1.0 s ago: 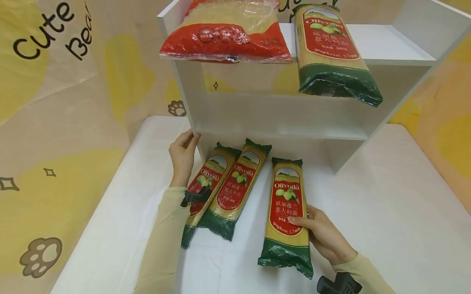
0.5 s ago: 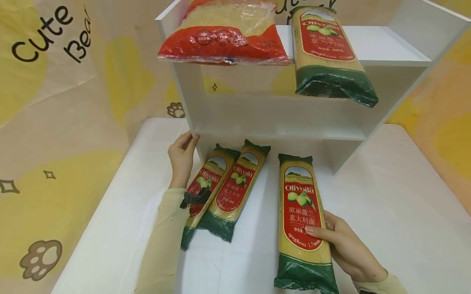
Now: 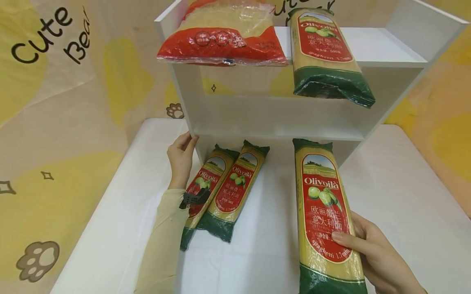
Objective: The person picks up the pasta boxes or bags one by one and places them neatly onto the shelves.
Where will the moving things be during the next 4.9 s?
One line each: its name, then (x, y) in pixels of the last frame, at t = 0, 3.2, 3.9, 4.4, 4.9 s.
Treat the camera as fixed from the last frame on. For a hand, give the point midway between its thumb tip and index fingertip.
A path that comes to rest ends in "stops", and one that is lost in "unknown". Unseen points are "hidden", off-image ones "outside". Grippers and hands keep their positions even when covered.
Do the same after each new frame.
green and yellow spaghetti pack: (325, 219) hidden hidden (394, 58) (387, 49)

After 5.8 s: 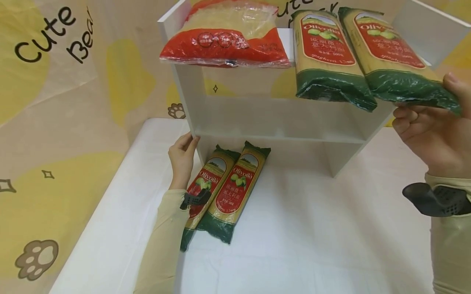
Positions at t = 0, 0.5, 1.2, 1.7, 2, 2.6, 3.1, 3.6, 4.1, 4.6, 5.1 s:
right hand: (428, 79) (420, 95) (333, 153) (296, 174) (284, 178) (264, 183) (252, 186) (244, 188) stops

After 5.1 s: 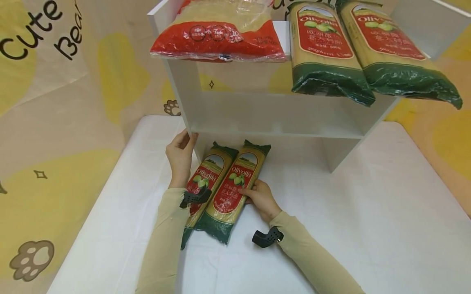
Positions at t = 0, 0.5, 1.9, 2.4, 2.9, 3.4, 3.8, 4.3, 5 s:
green and yellow spaghetti pack: (233, 191) (233, 191) (248, 211) (251, 214) (254, 218) (252, 211) (253, 186) (253, 168) (251, 146)
right hand: (238, 187) (236, 186) (253, 203) (259, 202) (262, 204) (261, 194) (263, 173) (261, 160) (259, 141)

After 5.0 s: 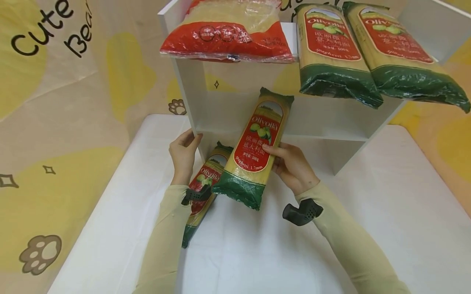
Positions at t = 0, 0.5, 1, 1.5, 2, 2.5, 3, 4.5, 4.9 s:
green and yellow spaghetti pack: (256, 146) (255, 138) (254, 141) (255, 126) (255, 125) (250, 122) (245, 120) stops
right hand: (264, 142) (260, 139) (255, 152) (257, 138) (253, 148) (248, 144) (245, 143) (232, 182) (223, 187)

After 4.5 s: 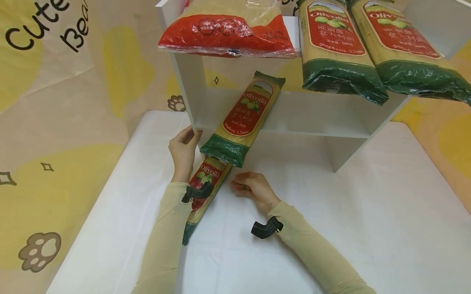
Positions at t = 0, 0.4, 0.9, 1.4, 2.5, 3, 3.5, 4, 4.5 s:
green and yellow spaghetti pack: (204, 186) (204, 186) (204, 186) (204, 187) (210, 192) (216, 194) (231, 194) (230, 193) (236, 197)
right hand: (232, 179) (223, 184) (219, 186) (215, 184) (223, 183) (231, 180) (241, 178) (235, 179) (241, 182)

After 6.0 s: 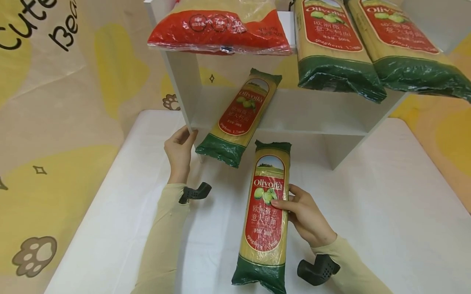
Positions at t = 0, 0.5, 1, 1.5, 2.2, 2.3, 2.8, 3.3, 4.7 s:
green and yellow spaghetti pack: (265, 215) (280, 222) (292, 225) (298, 205) (296, 180) (295, 174) (293, 152) (294, 143) (292, 134)
right hand: (273, 193) (287, 197) (298, 199) (306, 183) (305, 159) (304, 155) (303, 135) (305, 123) (295, 132)

